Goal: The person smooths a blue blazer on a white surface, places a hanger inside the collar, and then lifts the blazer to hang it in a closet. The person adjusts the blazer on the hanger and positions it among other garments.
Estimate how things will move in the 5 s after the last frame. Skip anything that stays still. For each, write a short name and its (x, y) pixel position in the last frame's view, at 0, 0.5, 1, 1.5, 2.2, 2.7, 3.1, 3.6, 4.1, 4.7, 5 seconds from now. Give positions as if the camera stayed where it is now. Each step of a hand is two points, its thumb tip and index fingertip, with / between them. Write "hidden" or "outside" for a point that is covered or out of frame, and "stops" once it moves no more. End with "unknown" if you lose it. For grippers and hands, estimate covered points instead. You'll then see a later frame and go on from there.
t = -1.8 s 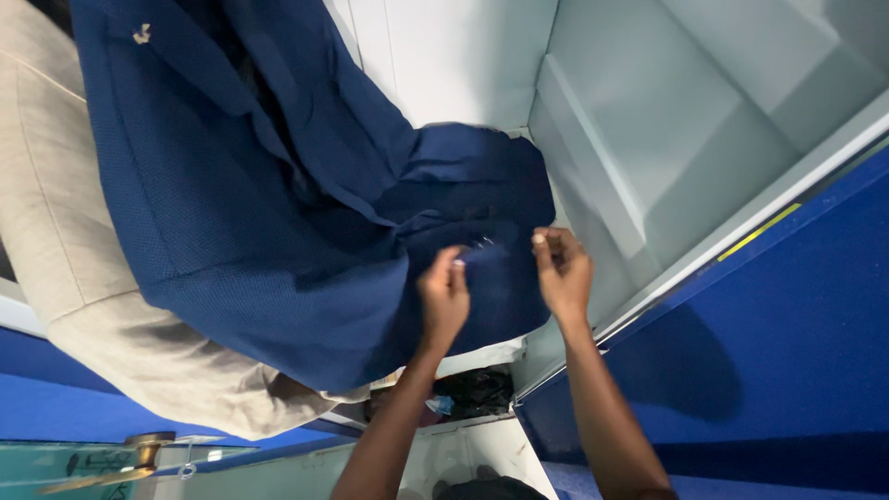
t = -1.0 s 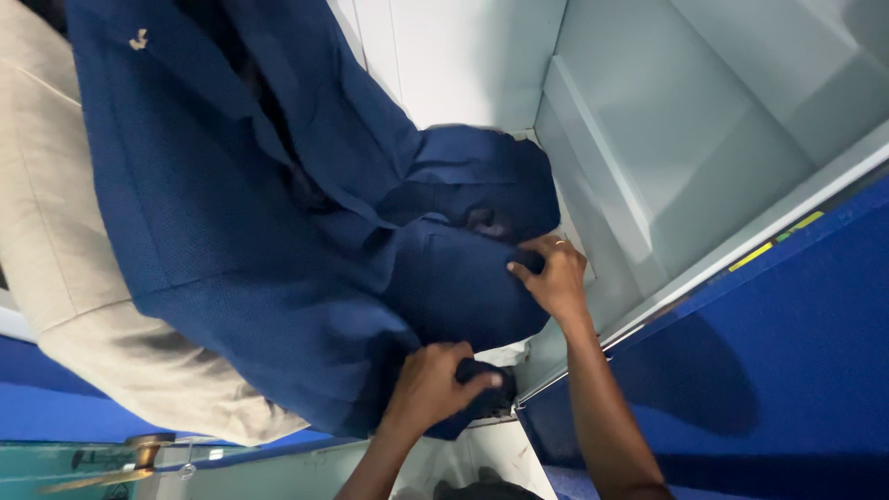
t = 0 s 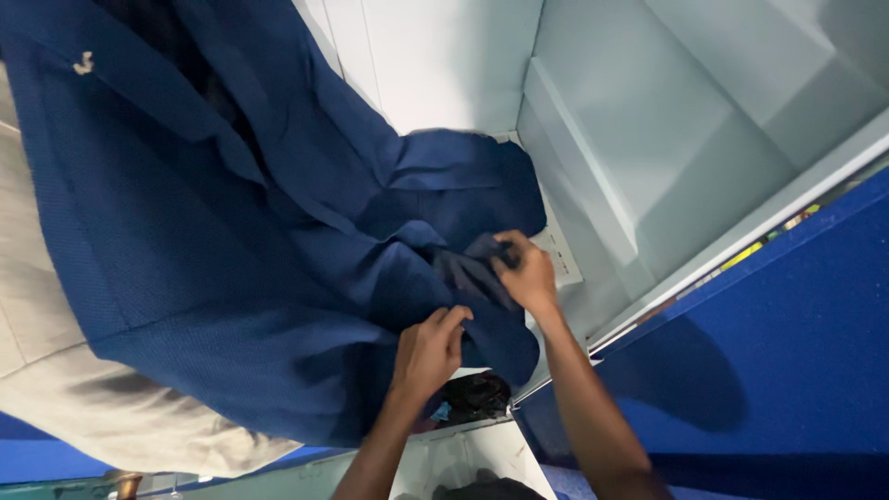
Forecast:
blue blazer: (275, 233) (283, 237) (292, 228) (295, 228) (296, 225) (292, 227) (291, 229) (288, 228) (277, 229) (274, 226) (268, 216)
left hand: (460, 326)/(469, 314) (458, 336)/(468, 323) (468, 332)/(476, 318) (459, 345)/(467, 324) (485, 322)/(480, 308) (468, 282)/(464, 269) (494, 238)/(479, 206) (446, 182)/(436, 146) (454, 125)/(486, 85) (478, 176)/(500, 156) (441, 149)/(454, 109)
right hand: (496, 261)/(500, 236) (528, 243)/(522, 227) (437, 244)/(437, 219) (402, 244)/(396, 231) (508, 214)/(529, 191) (514, 209)/(530, 185) (461, 164)/(459, 142) (501, 197)/(523, 186) (440, 197)/(434, 188) (421, 188)/(417, 173) (448, 204)/(452, 191)

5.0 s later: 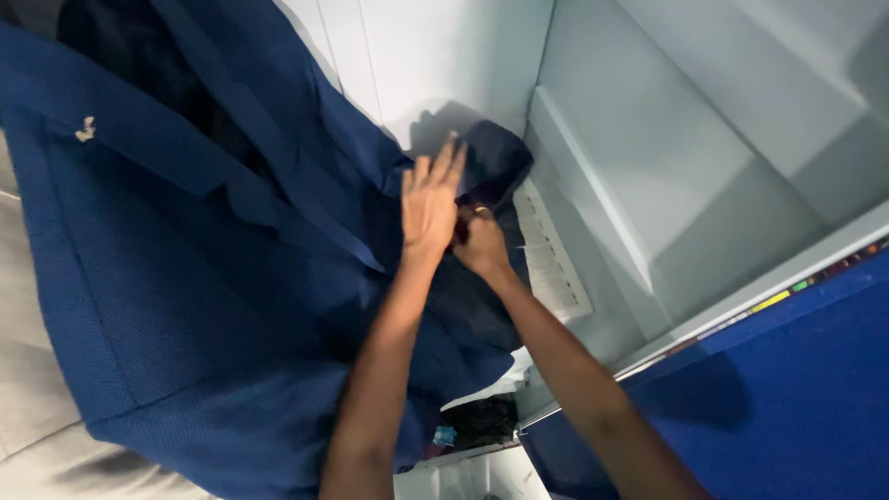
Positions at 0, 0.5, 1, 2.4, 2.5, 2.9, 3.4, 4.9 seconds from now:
blue blazer: (271, 253) (265, 251) (271, 253) (282, 248) (288, 246) (283, 249) (284, 250) (307, 256)
left hand: (447, 184)/(460, 145) (442, 156)/(458, 111) (477, 188)/(499, 156) (442, 274)/(436, 222) (436, 269)/(426, 232) (420, 258)/(406, 235) (450, 289)/(464, 259) (438, 280)/(442, 273)
right hand: (453, 235)/(457, 221) (487, 244)/(508, 227) (452, 206)/(455, 189) (491, 260)/(505, 235) (485, 269)/(501, 234) (479, 294)/(483, 276) (493, 270)/(497, 269) (515, 171)/(518, 166)

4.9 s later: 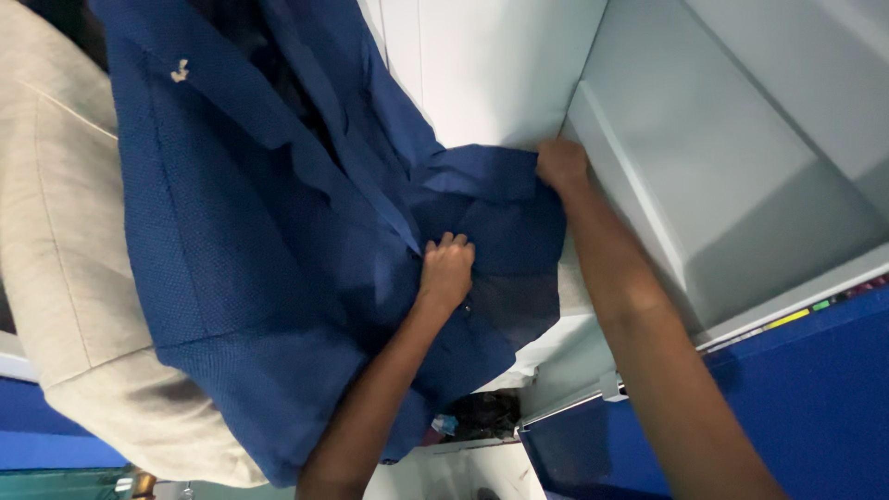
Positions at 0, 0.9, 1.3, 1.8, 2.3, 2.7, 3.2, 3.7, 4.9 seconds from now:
blue blazer: (333, 229) (322, 227) (324, 222) (323, 216) (323, 214) (322, 218) (328, 215) (325, 212) (320, 217)
left hand: (462, 263)/(466, 257) (491, 337)/(500, 320) (478, 392)/(490, 373) (480, 400)/(490, 379) (501, 407)/(494, 363) (482, 402)/(477, 379) (453, 411)/(459, 384) (477, 416)/(481, 392) (459, 440)/(458, 428)
right hand: (546, 164)/(548, 159) (526, 245)/(525, 252) (550, 342)/(552, 340) (516, 358)/(532, 342) (506, 370)/(517, 360) (508, 380)/(514, 361) (516, 376)/(529, 378) (501, 385)/(505, 370) (491, 381)/(490, 375)

